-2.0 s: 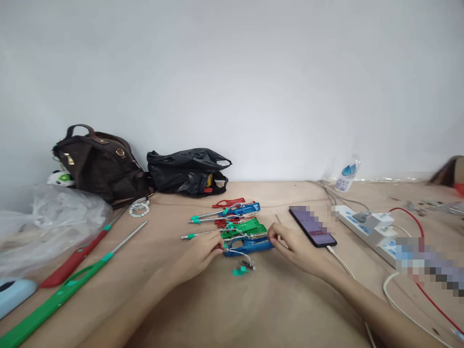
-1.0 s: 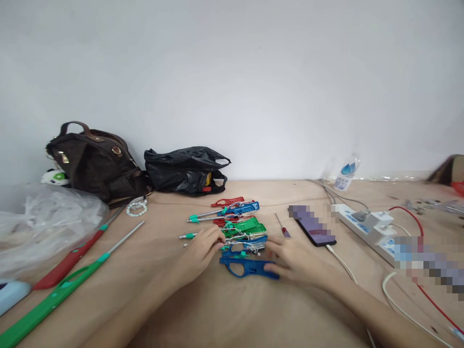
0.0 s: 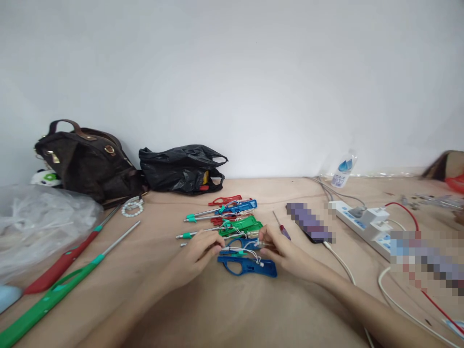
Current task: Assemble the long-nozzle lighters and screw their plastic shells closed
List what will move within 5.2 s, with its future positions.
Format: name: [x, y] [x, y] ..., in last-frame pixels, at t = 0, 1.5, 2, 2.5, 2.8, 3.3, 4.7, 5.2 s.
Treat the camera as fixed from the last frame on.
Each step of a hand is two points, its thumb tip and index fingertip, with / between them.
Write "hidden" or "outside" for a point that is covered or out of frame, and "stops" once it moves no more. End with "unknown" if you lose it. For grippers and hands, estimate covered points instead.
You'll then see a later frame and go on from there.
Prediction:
metal lighter nozzle with teal tip and wires: [220, 248] [219, 262] [218, 264] [218, 265] [220, 265] [215, 265] stops
left hand: [220, 244]/[221, 253] [220, 258]/[217, 265] [217, 261]/[211, 272] [216, 263]/[215, 272] [214, 264]/[216, 270] [217, 263]/[217, 271] [227, 260]/[230, 268] [231, 260]/[233, 265]
right hand: [261, 251]/[260, 245] [259, 265]/[258, 267] [260, 263]/[258, 267] [259, 264]/[258, 267] [260, 265]/[256, 266] [261, 261]/[253, 265] [250, 258]/[250, 260] [254, 262]/[247, 265]

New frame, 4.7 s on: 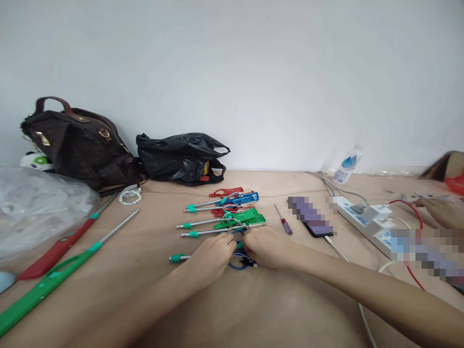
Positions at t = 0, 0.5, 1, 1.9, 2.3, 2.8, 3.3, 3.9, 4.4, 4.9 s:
left hand: [227, 251]/[230, 259] [232, 251]/[234, 256] [234, 246]/[232, 251] [228, 245]/[233, 249] [228, 245]/[234, 248] [231, 243]/[235, 249] [235, 243]/[234, 251] [236, 246]/[231, 256] [234, 247]/[234, 256] [230, 251]/[235, 254]
right hand: [251, 250]/[250, 251] [254, 254]/[248, 256] [253, 254]/[248, 256] [254, 253]/[250, 257] [253, 253]/[251, 259] [251, 252]/[250, 258] [252, 253]/[249, 257] [253, 254]/[245, 255] stops

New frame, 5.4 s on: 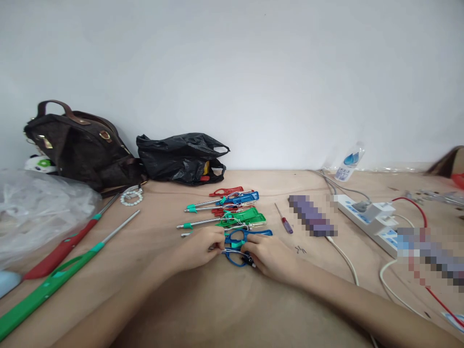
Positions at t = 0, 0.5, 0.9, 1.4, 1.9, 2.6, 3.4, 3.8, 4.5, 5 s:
small teal plastic trigger: [237, 245] [237, 245] [237, 245] [237, 245] [238, 242] [242, 237] [241, 251] [243, 251] stops
left hand: [218, 245]/[219, 254] [222, 248]/[222, 258] [223, 248]/[221, 257] [223, 248]/[222, 256] [230, 240]/[232, 248] [238, 238]/[242, 239] [241, 248]/[242, 254] [243, 250]/[246, 253] [247, 248]/[248, 252] [248, 250]/[247, 253]
right hand: [253, 255]/[243, 256] [256, 249]/[250, 252] [257, 256]/[255, 257] [261, 254]/[257, 257] [260, 253]/[254, 256] [260, 253]/[255, 256] [260, 250]/[256, 254] stops

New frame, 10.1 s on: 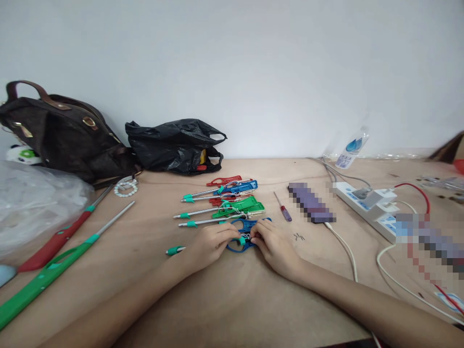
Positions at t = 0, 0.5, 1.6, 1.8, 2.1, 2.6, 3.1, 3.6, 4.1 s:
left hand: [230, 237]/[243, 241] [231, 238]/[242, 242] [234, 238]/[242, 243] [234, 239]/[241, 242] [234, 236]/[241, 238] [236, 236]/[241, 240] [241, 244]/[243, 245] stops

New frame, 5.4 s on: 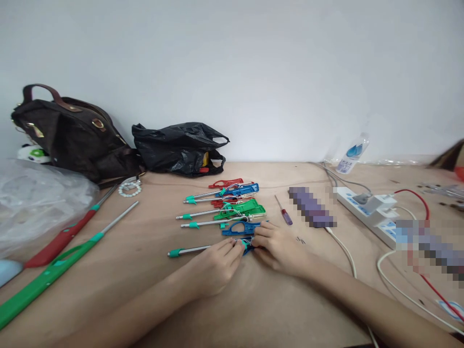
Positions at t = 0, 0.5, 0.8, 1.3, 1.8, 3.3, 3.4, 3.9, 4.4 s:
blue plastic lighter shell half: [248, 228] [248, 228] [248, 228] [248, 228] [248, 228] [250, 241] [251, 242] [254, 237] [251, 245]
metal lighter nozzle with teal tip and wires: [209, 247] [214, 245] stops
left hand: [234, 264]/[246, 256] [225, 235]/[233, 240] [225, 240]/[227, 247] [219, 241]/[221, 247] [222, 240]/[219, 252] [219, 241]/[222, 249] [219, 241]/[222, 249] [219, 244]/[225, 234] [214, 246]/[228, 233]
right hand: [256, 248]/[254, 254] [255, 245]/[251, 245] [250, 248]/[244, 244] [249, 248]/[244, 245] [249, 250]/[244, 247] [264, 245]/[261, 243] [265, 246]/[260, 241] [269, 246]/[260, 239] [264, 253]/[250, 246]

